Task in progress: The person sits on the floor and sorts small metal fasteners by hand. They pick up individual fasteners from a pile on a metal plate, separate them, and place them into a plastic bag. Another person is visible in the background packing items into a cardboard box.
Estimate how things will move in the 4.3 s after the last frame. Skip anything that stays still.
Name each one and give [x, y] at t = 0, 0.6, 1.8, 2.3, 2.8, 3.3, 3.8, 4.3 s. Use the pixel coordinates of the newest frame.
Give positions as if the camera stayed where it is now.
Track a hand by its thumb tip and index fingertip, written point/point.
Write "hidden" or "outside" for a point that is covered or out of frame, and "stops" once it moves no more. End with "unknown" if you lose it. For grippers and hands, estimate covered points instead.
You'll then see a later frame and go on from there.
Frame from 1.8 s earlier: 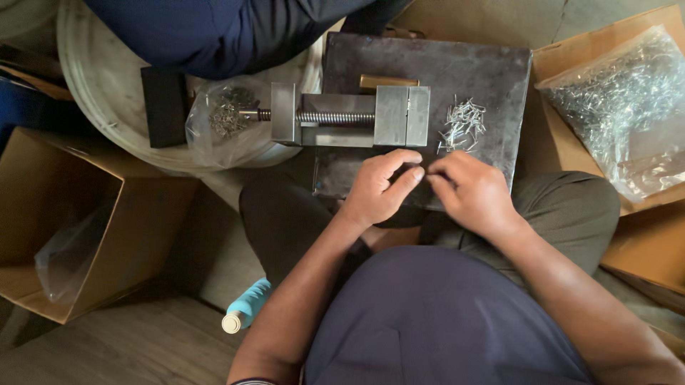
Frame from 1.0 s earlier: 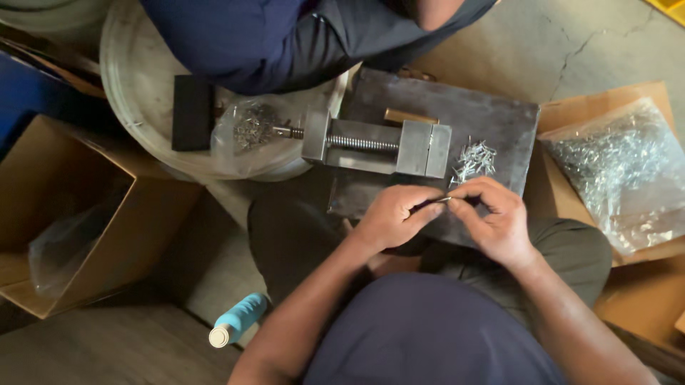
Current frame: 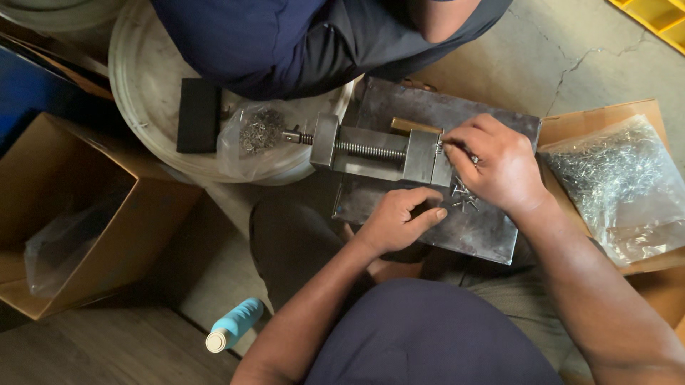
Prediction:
small metal pin: hidden [460, 186] [443, 207] [444, 208] [453, 155] [455, 135] [444, 138] hidden
right hand: [448, 146]/[448, 139] [469, 192]/[469, 182] [452, 207]/[449, 204] [454, 211]/[455, 204] [458, 162]/[461, 153] [461, 138]/[464, 130] [450, 139]/[454, 133] [467, 153]/[467, 143]

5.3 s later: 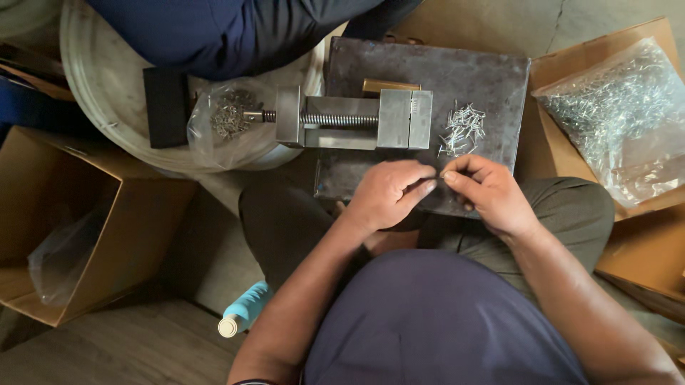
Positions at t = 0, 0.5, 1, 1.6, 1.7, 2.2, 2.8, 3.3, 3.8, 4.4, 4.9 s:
small metal pin: [439, 178] [432, 180] [428, 97] [422, 104] [422, 103] hidden hidden hidden hidden hidden hidden
small metal pin: hidden hidden hidden hidden hidden hidden hidden [466, 151] [461, 162] [438, 179] [441, 165]
right hand: [450, 176]/[445, 177] [444, 184]/[446, 179] [440, 101]/[442, 94] [429, 109]/[432, 102] [427, 108]/[432, 100] [447, 107]/[437, 93] [477, 164]/[478, 154] [469, 155]/[472, 146] [467, 162]/[470, 159] [448, 173]/[444, 179] [450, 168]/[454, 161]

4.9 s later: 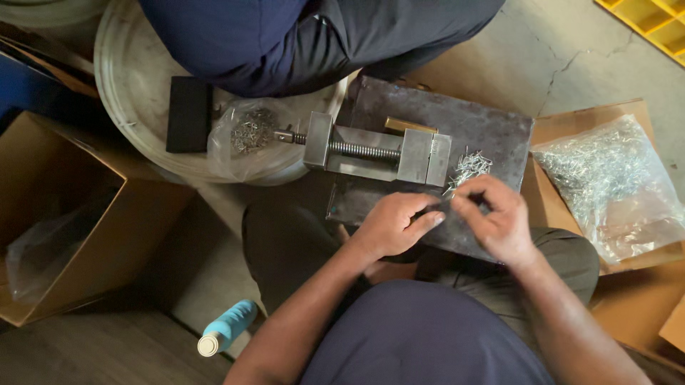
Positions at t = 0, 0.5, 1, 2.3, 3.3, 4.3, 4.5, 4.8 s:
small metal pin: [447, 197] [438, 135] [437, 135] hidden hidden hidden hidden hidden
small metal pin: hidden hidden hidden [463, 191] [438, 198] [442, 133] stops
right hand: [456, 200]/[459, 194] [446, 137]/[449, 132] [445, 138]/[447, 132] [468, 197]/[471, 189] [447, 201]/[445, 198] [453, 134]/[456, 129] stops

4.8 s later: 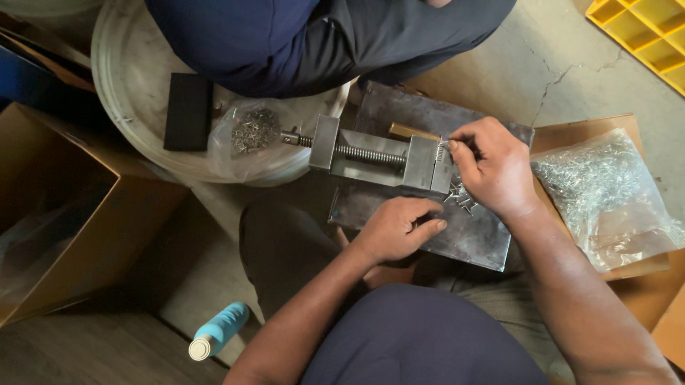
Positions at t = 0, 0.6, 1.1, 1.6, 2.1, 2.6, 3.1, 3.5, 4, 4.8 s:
small metal pin: hidden hidden hidden hidden hidden [451, 193] [445, 214] [444, 215] [443, 218] [444, 141]
left hand: [442, 226]/[440, 213] [444, 225]/[441, 213] [443, 223]/[441, 210] [437, 220]/[434, 209] [442, 220]/[438, 207] [440, 220]/[436, 209] [448, 231]/[441, 216] [445, 222]/[430, 223] [443, 228]/[430, 227] [441, 220]/[440, 218]
right hand: [454, 141]/[457, 136] [451, 143]/[453, 139] [460, 149]/[458, 141] [473, 207]/[474, 200] [461, 206]/[468, 198] [457, 200]/[462, 195] [457, 209]/[453, 215] [455, 209]/[450, 216] [451, 224]/[451, 217] [453, 139]/[455, 133]

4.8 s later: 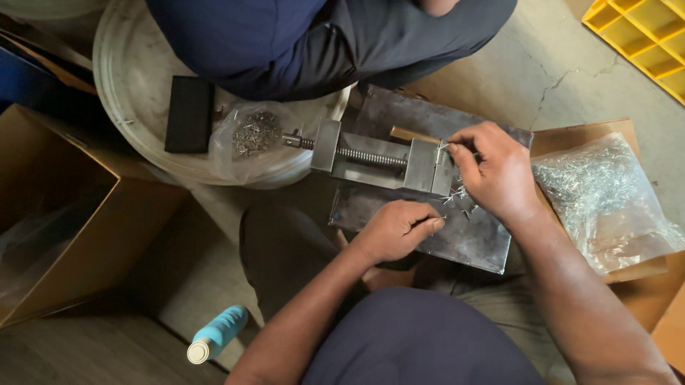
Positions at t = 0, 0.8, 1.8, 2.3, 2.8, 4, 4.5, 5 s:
small metal pin: [443, 218] [444, 218] [454, 191] [443, 166] hidden hidden hidden hidden
small metal pin: hidden hidden hidden hidden hidden [468, 209] [444, 220] [445, 224]
left hand: [440, 224]/[439, 222] [441, 224]/[439, 222] [442, 224]/[441, 219] [442, 226]/[441, 218] [439, 225]/[438, 217] [443, 225]/[437, 220] [450, 234]/[446, 227] [447, 231]/[442, 230]
right hand: [453, 144]/[455, 138] [449, 148]/[448, 142] [462, 194]/[464, 188] [454, 171]/[453, 164] [470, 175]/[471, 170] [472, 215]/[472, 208] [451, 224]/[452, 218] [456, 231]/[454, 225]

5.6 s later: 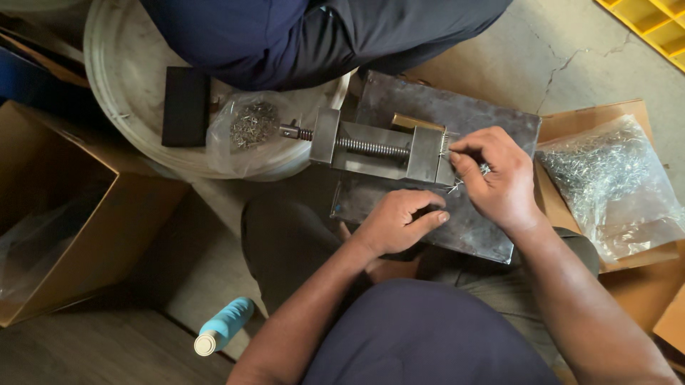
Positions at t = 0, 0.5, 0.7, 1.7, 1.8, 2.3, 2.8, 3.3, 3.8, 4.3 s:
small metal pin: hidden hidden hidden [474, 198] [469, 200] [468, 199] [444, 212] [440, 212] [452, 193] [444, 160]
left hand: [446, 217]/[444, 207] [446, 217]/[444, 207] [445, 217]/[443, 207] [444, 214]/[440, 207] [444, 215]/[440, 209] [444, 215]/[440, 204] [446, 219]/[440, 218] [443, 218]/[439, 220] [444, 219]/[444, 206] [443, 219]/[442, 210]
right hand: [456, 155]/[458, 147] [452, 157]/[451, 147] [463, 160]/[464, 148] [478, 200]/[481, 195] [471, 201]/[477, 199] [474, 203]/[472, 199] [455, 210]/[450, 211] [452, 219]/[450, 211] [462, 185]/[466, 179] [453, 163]/[455, 158]

